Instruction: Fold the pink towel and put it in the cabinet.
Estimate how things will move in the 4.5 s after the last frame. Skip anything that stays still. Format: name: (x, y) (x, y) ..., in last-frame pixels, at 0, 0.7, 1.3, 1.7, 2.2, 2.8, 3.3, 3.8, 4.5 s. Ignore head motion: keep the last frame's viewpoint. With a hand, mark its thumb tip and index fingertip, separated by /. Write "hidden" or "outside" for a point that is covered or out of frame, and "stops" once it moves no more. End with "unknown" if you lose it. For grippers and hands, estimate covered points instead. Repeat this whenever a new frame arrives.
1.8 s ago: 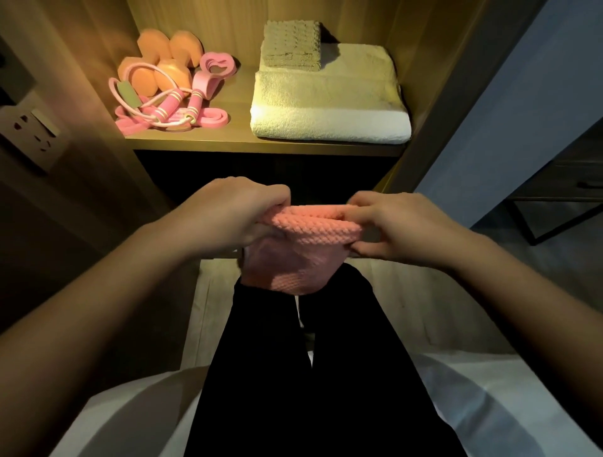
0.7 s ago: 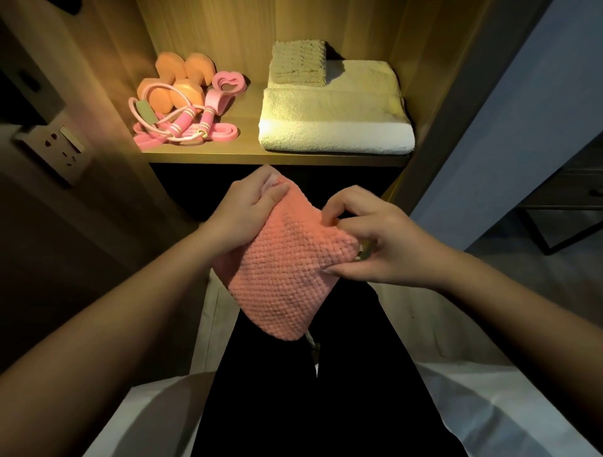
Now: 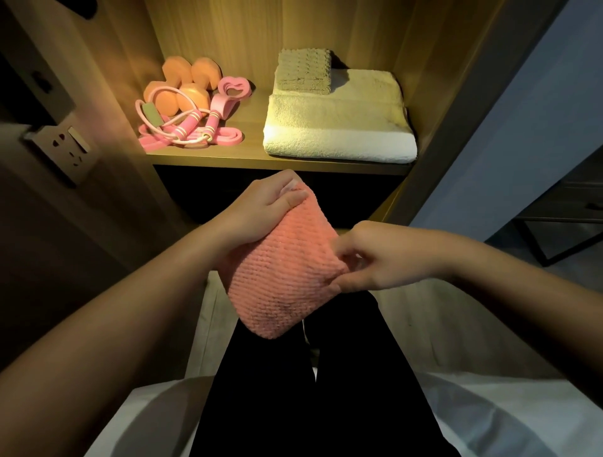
pink towel: (283, 264) (275, 273) (294, 243) (296, 220) (309, 244) (331, 238) (328, 201) (326, 190) (335, 209)
left hand: (305, 189)/(307, 195) (309, 196)/(308, 204) (289, 169)/(288, 181) (268, 141)/(269, 149) (321, 173)/(318, 179) (294, 221)/(291, 216) (255, 194)/(287, 214) (296, 179)/(293, 170) (318, 179)/(331, 191)
right hand: (326, 288)/(338, 278) (333, 295)/(295, 270) (323, 241)/(327, 239) (334, 214)/(350, 201) (336, 235)/(331, 229) (354, 219)/(346, 212) (351, 191)/(343, 181) (366, 192)/(357, 188) (318, 223)/(336, 201)

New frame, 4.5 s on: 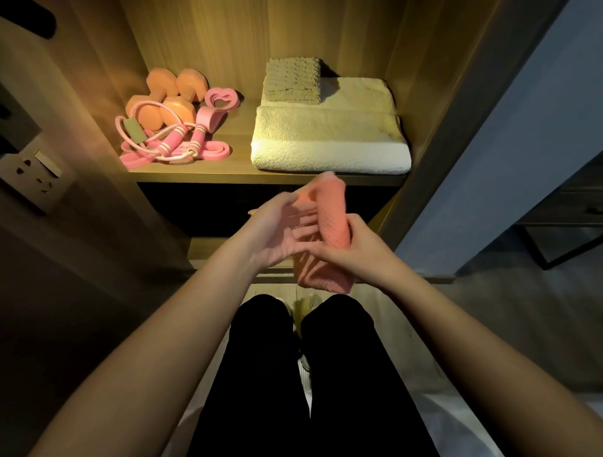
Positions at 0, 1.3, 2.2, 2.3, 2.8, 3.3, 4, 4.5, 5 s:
pink towel: (326, 231) (335, 200) (376, 114) (378, 109) (380, 112) (383, 111) (376, 112) (377, 118) (369, 124)
left hand: (307, 200)/(321, 212) (303, 174)/(302, 176) (356, 104)/(357, 107) (362, 100)/(358, 106) (360, 114)/(341, 97) (363, 152)/(345, 121) (369, 131)/(367, 105) (372, 117)/(367, 95) (361, 126)/(345, 108)
right hand: (307, 248)/(327, 220) (371, 201)/(366, 196) (402, 130)/(400, 131) (402, 129)/(400, 130) (406, 135)/(401, 137) (402, 138)/(399, 137) (387, 113)/(386, 108) (378, 111)/(380, 102) (373, 126)/(388, 115)

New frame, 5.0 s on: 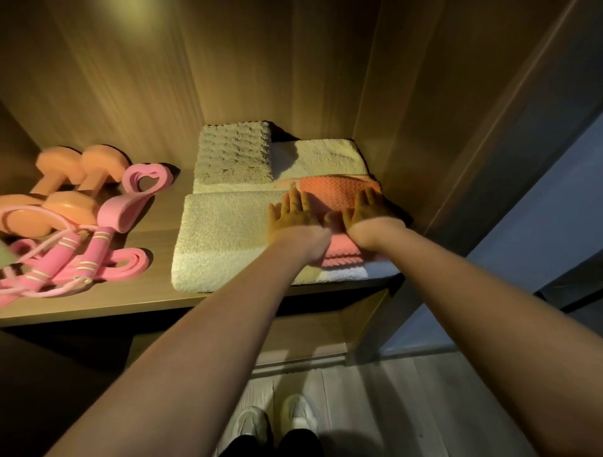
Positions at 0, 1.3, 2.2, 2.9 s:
pink towel: (337, 217) (350, 213) stops
gray-green textured cloth: (235, 153) (232, 167) (240, 214) (239, 212)
left hand: (328, 214)/(305, 188) (190, 186)/(202, 145) (239, 217)/(230, 183) (264, 211)/(256, 178)
right hand: (344, 209)/(361, 190) (257, 174)/(259, 177) (251, 213)/(252, 184) (313, 212)/(318, 193)

